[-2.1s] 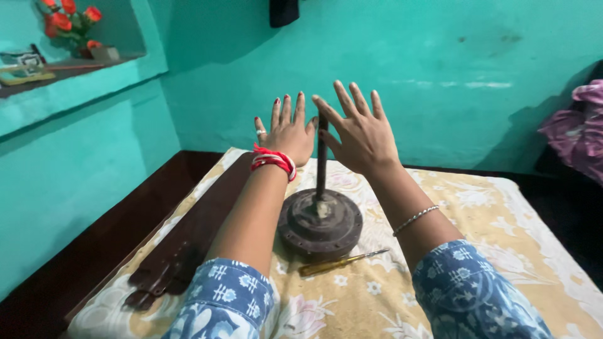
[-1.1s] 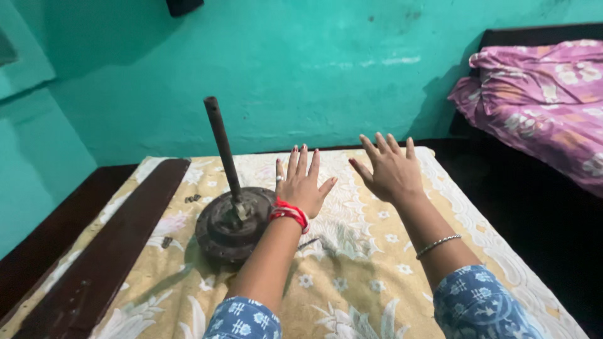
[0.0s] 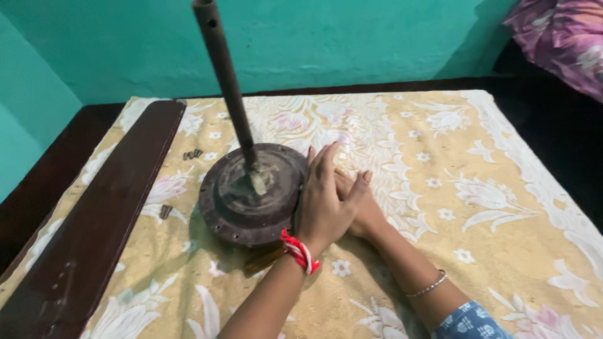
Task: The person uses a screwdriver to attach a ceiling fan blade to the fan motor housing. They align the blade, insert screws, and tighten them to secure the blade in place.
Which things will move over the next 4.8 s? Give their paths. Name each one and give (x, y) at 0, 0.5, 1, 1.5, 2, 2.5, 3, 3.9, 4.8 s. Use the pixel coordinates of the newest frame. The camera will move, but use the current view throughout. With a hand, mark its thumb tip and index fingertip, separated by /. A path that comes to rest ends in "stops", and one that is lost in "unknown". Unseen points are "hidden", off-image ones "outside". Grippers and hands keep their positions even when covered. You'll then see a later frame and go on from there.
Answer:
dark fan motor housing with downrod: (254, 191) (281, 198) (280, 190) (281, 191) (271, 194) (277, 203) (277, 203) (267, 198) (303, 181)
yellow-handled screwdriver: (269, 258) (269, 258) (269, 258) (284, 254) (315, 238) (319, 178) (305, 161) (225, 139) (248, 159)
left hand: (369, 178)/(335, 142) (243, 118)/(258, 153) (237, 139)/(239, 152) (245, 145)/(245, 148) (219, 108)/(227, 94) (285, 119)/(245, 88) (322, 151)/(307, 129) (263, 125)/(250, 131) (282, 135)/(279, 128)
right hand: (321, 198)/(318, 168) (329, 195)/(328, 176) (298, 253)/(321, 244) (306, 264)/(300, 248) (340, 246)/(331, 236) (329, 188)/(325, 175) (317, 194)/(316, 162) (314, 202)/(305, 198) (353, 177)/(344, 179)

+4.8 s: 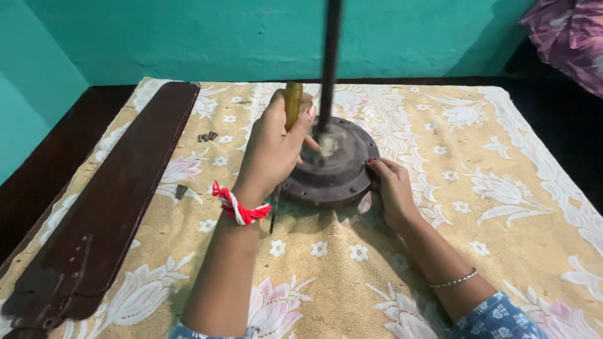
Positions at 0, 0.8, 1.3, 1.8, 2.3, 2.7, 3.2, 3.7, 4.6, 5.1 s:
dark fan motor housing with downrod: (328, 160) (323, 160) (327, 161) (331, 163) (330, 165) (333, 167) (337, 171) (333, 172) (326, 164) (328, 172)
yellow-handled screwdriver: (290, 127) (267, 119) (314, 106) (321, 107) (334, 118) (340, 118) (349, 122) (352, 123) (376, 106) (370, 111)
left hand: (314, 111)/(309, 105) (282, 115)/(269, 98) (316, 83)/(296, 53) (323, 101)/(306, 45) (353, 114)/(324, 49) (359, 120)/(327, 53) (370, 124)/(351, 54) (369, 125)/(350, 64) (397, 97)/(406, 32) (389, 89)/(398, 29)
right hand: (372, 161)/(362, 163) (350, 173)/(362, 137) (349, 182)/(362, 138) (347, 191)/(362, 137) (357, 202)/(353, 176) (360, 201)/(354, 187) (359, 198)/(354, 187) (360, 196)/(353, 189) (353, 196)/(350, 184) (356, 199)/(354, 189)

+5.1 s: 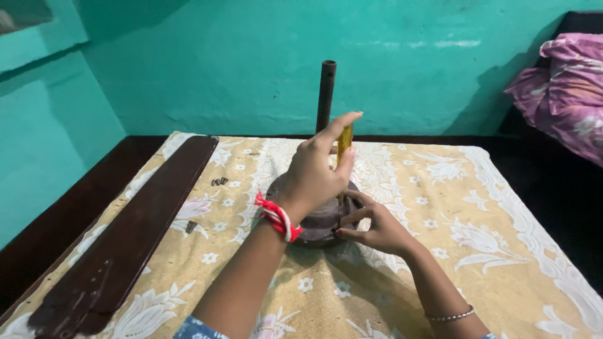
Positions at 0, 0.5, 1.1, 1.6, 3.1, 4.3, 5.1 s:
yellow-handled screwdriver: (344, 165) (356, 160) (353, 162) (353, 161) (357, 165) (352, 165) (346, 168)
left hand: (358, 150)/(361, 112) (368, 155)/(375, 120) (371, 156)/(371, 124) (367, 154)/(377, 118) (377, 163)/(376, 129) (363, 167)/(371, 128) (360, 161)/(355, 131)

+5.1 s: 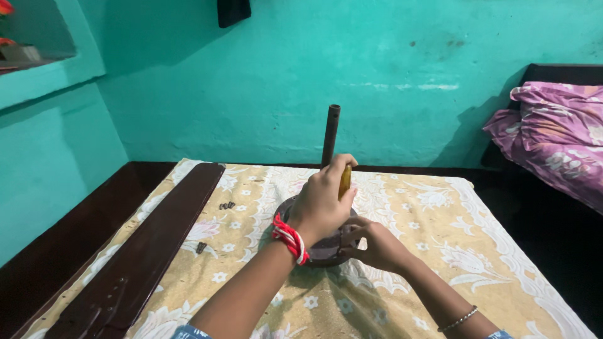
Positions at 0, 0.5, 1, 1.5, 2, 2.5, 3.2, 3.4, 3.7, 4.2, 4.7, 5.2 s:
left hand: (356, 187)/(352, 162) (363, 191)/(357, 163) (364, 191)/(359, 161) (362, 190)/(356, 160) (357, 191)/(349, 157) (353, 190)/(350, 156) (358, 189)/(348, 156) (363, 189)/(354, 158) (362, 184)/(366, 152) (366, 185)/(361, 149) (362, 185)/(353, 155) (362, 187)/(359, 155)

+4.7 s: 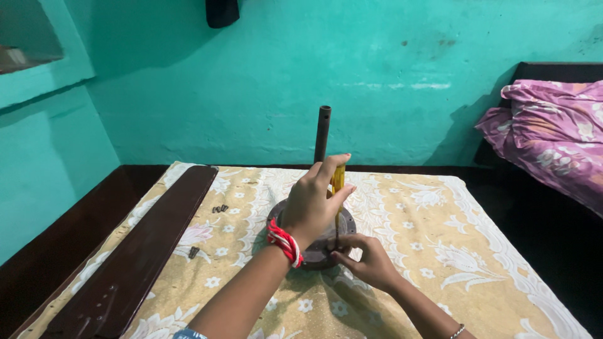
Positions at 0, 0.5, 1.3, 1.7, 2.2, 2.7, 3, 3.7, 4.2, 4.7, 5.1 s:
yellow-handled screwdriver: (338, 196) (339, 199) (337, 196) (331, 194) (338, 196) (340, 195) (343, 195) (337, 195) (341, 195) (349, 186) (347, 181)
left hand: (353, 187)/(344, 157) (353, 190)/(350, 158) (345, 191)/(346, 153) (346, 187)/(330, 150) (350, 191)/(345, 155) (344, 199)/(352, 158) (347, 198)/(358, 158) (351, 187)/(351, 161) (361, 180)/(355, 159) (364, 172)/(361, 153) (365, 169)/(357, 161)
right hand: (336, 257)/(333, 245) (337, 255)/(341, 248) (340, 256)/(332, 249) (337, 256)/(331, 246) (338, 256)/(331, 245) (339, 259)/(332, 244) (337, 265)/(334, 246) (336, 268)/(354, 226) (338, 258)/(351, 223) (348, 231)/(345, 230) (349, 231)/(348, 227)

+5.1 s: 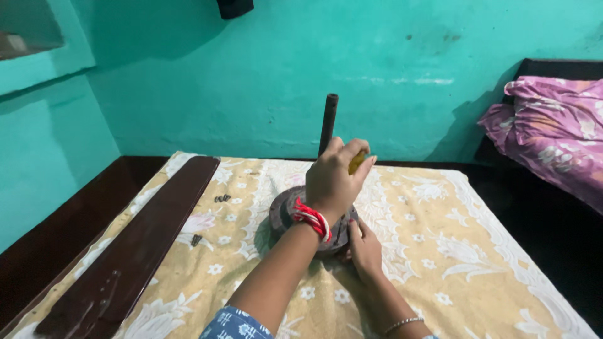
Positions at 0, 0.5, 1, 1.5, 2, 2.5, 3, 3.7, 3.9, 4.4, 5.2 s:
yellow-handled screwdriver: (354, 169) (344, 180) (343, 185) (351, 198) (354, 189) (360, 181) (365, 177) (351, 186) (345, 187) (361, 178) (352, 185)
left hand: (372, 158)/(364, 150) (363, 168)/(358, 158) (360, 159)/(362, 148) (367, 160)/(366, 154) (374, 168)/(368, 164) (388, 159)/(381, 157) (382, 162)/(390, 153) (359, 161)/(365, 140) (362, 162)/(357, 152) (380, 164)/(378, 153) (371, 162)/(372, 148)
right hand: (352, 221)/(350, 217) (352, 224)/(355, 215) (352, 225)/(356, 215) (353, 226)/(356, 215) (353, 226)/(358, 217) (352, 229)/(357, 216) (349, 227)/(350, 218) (356, 214)/(351, 236) (355, 215)/(350, 237) (355, 220)/(348, 235) (356, 225)/(350, 230)

